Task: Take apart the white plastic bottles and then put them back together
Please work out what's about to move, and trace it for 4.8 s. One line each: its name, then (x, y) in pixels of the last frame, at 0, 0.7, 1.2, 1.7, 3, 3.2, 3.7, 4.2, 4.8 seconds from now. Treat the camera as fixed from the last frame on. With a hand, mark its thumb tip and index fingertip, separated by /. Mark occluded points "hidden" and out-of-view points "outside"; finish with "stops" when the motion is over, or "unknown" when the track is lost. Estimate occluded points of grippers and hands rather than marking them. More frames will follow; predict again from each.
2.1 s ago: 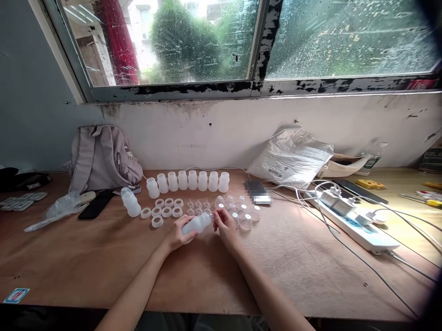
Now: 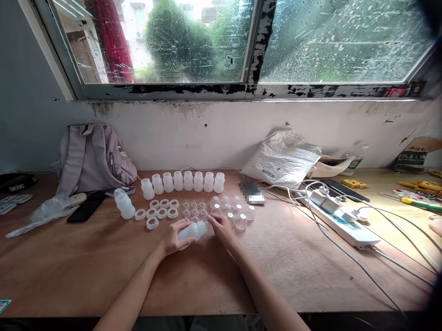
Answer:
white plastic bottle body: (188, 234) (189, 235) (193, 231) (193, 244) (191, 229) (193, 232) (193, 230) (193, 239) (195, 237)
clear dome cap: (229, 221) (229, 221) (229, 221) (229, 221) (224, 213) (213, 217) (209, 220) (211, 228) (211, 225)
left hand: (195, 238)/(196, 225) (194, 227)/(201, 226) (199, 235)/(197, 220) (201, 254)/(205, 244) (195, 238)/(193, 219) (196, 242)/(197, 221) (196, 242)/(198, 221) (201, 250)/(204, 233) (199, 244)/(199, 224)
right hand: (207, 215)/(214, 227) (205, 219)/(200, 213) (202, 222)/(198, 216) (200, 228)/(194, 224) (224, 208)/(226, 207) (217, 210)/(219, 212) (211, 215)/(209, 214) (215, 221)/(210, 224) (212, 219)/(210, 214)

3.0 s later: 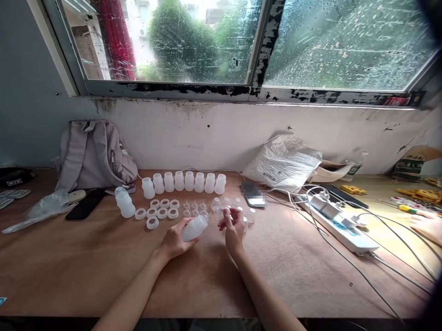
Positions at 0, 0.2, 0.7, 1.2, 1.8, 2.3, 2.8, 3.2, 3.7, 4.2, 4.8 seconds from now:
white plastic bottle body: (193, 230) (194, 233) (194, 232) (194, 240) (196, 238) (186, 218) (186, 226) (182, 226) (137, 196) stops
white collar with clear nipple: (203, 221) (205, 225) (206, 224) (207, 233) (208, 229) (188, 201) (185, 211) (180, 211) (134, 185) stops
clear dome cap: (226, 215) (215, 219) (211, 221) (213, 229) (212, 225) (188, 197) (185, 207) (179, 205) (132, 181) stops
left hand: (196, 240)/(195, 220) (197, 244)/(199, 222) (197, 244)/(199, 223) (202, 252)/(205, 235) (201, 246)/(201, 225) (189, 224)/(185, 210) (191, 234)/(180, 211) (184, 205)/(182, 199) (139, 183)/(137, 177) (152, 189)/(152, 185) (175, 210)/(175, 209)
right hand: (227, 210)/(228, 209) (219, 212)/(221, 213) (213, 217)/(211, 216) (217, 222)/(212, 226) (214, 221)/(212, 216) (208, 218)/(205, 214) (210, 216)/(211, 213) (210, 215)/(210, 214) (208, 215)/(208, 214) (203, 220)/(204, 219) (196, 219)/(199, 219)

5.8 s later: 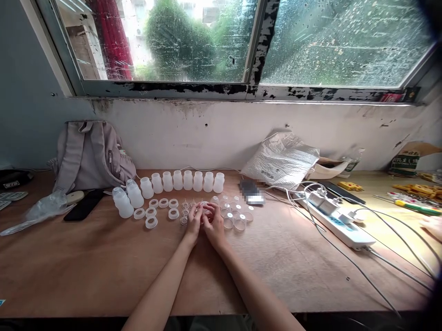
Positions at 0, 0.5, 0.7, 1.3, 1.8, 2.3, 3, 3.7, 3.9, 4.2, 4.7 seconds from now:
white screw collar ring: (203, 209) (203, 213) (204, 213) (207, 215) (210, 216) (209, 215) (201, 211) (204, 215) (204, 210) stops
clear silicone nipple: (206, 211) (205, 214) (206, 214) (207, 216) (209, 217) (208, 216) (197, 211) (200, 214) (200, 209) stops
left hand: (202, 206)/(204, 203) (203, 210)/(205, 206) (203, 212)/(207, 207) (204, 219)/(210, 209) (204, 220)/(211, 211) (204, 213)/(208, 207) (199, 208)/(198, 205) (201, 208)/(203, 209) (187, 202)/(188, 198) (159, 189)/(149, 178) (151, 187)/(150, 187)
right hand: (204, 215)/(207, 205) (208, 210)/(206, 209) (207, 211)/(207, 213) (210, 212)/(210, 214) (211, 214)/(210, 215) (208, 212)/(205, 211) (205, 215)/(203, 204) (209, 209)/(207, 209) (211, 208)/(209, 209) (207, 209)/(205, 211) (208, 209)/(206, 211)

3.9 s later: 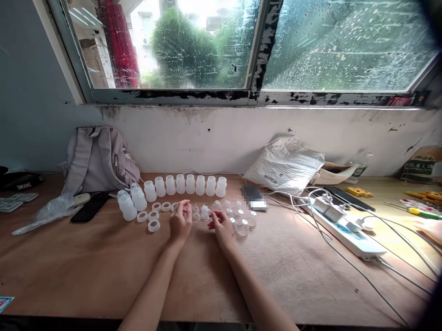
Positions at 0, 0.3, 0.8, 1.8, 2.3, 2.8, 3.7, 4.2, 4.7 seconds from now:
white plastic bottle body: (150, 191) (150, 191) (150, 190) (199, 221) (196, 222) (193, 222) (192, 223) (199, 232) (201, 238)
white screw collar ring: (206, 213) (202, 214) (203, 214) (211, 209) (206, 215) (204, 215) (204, 216) (206, 218) (209, 225)
clear silicone nipple: (202, 212) (199, 212) (200, 212) (212, 204) (210, 213) (209, 213) (209, 213) (208, 213) hidden
left hand: (189, 205)/(190, 201) (162, 192)/(152, 181) (154, 190)/(153, 190) (206, 230)/(197, 209) (198, 228)/(199, 213) (193, 227)/(197, 212) (196, 229)/(198, 211) (204, 226)/(208, 220) (209, 233)/(213, 233)

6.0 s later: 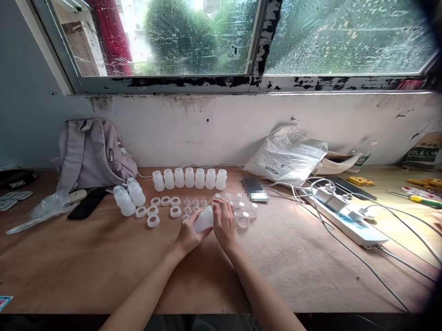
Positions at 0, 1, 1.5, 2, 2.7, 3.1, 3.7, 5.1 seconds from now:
white screw collar ring: (213, 213) (209, 213) (210, 213) (212, 224) (212, 225) (212, 226) (211, 225) (202, 208)
clear silicone nipple: hidden (213, 209) (215, 210) (219, 223) (218, 224) (217, 225) (216, 225) (198, 201)
clear dome cap: hidden (224, 200) (216, 209) (219, 223) (218, 224) (218, 225) (218, 225) (200, 202)
left hand: (210, 227)/(205, 209) (203, 224)/(202, 208) (204, 226)/(203, 209) (201, 232)/(207, 217) (201, 233)/(204, 220) (205, 230)/(203, 221) (206, 229)/(200, 220) (202, 204)/(200, 198)
right hand: (217, 206)/(214, 201) (224, 201)/(224, 200) (217, 204)/(217, 204) (212, 208)/(210, 215) (210, 211)/(211, 216) (210, 213)/(210, 217) (212, 209)/(211, 219) (221, 202)/(215, 211)

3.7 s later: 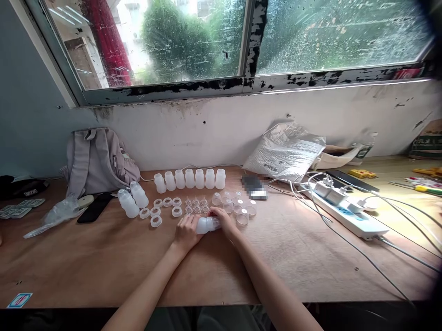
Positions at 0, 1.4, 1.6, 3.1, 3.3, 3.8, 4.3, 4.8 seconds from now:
white plastic bottle body: (202, 226) (205, 221) (180, 198) (151, 192) stops
white screw collar ring: (211, 223) (200, 207) (175, 184) (147, 182) stops
clear silicone nipple: (216, 222) (196, 200) (172, 178) hidden hidden hidden (145, 178) (145, 178)
clear dome cap: (217, 222) (197, 201) (173, 178) (145, 178) stops
white screw collar ring: (156, 222) (156, 222) (156, 222) (156, 222) (156, 222) (156, 222) (157, 220) (189, 203)
clear silicone nipple: (188, 217) (188, 217) (188, 217) (188, 217) (188, 217) (188, 217) (188, 217) (202, 205)
left hand: (206, 227)/(201, 219) (200, 203)/(198, 197) (176, 182)/(171, 178) (151, 178)/(144, 178) (151, 179)/(144, 178) (150, 178)/(145, 173) (161, 221)/(159, 220) (190, 204)/(191, 204)
right hand: (211, 208)/(210, 217) (219, 201)/(214, 210) (219, 201)/(214, 209) (214, 202)/(210, 211) (214, 202)/(210, 211) (214, 202)/(209, 213) (189, 231)/(184, 222) (203, 214)/(200, 206)

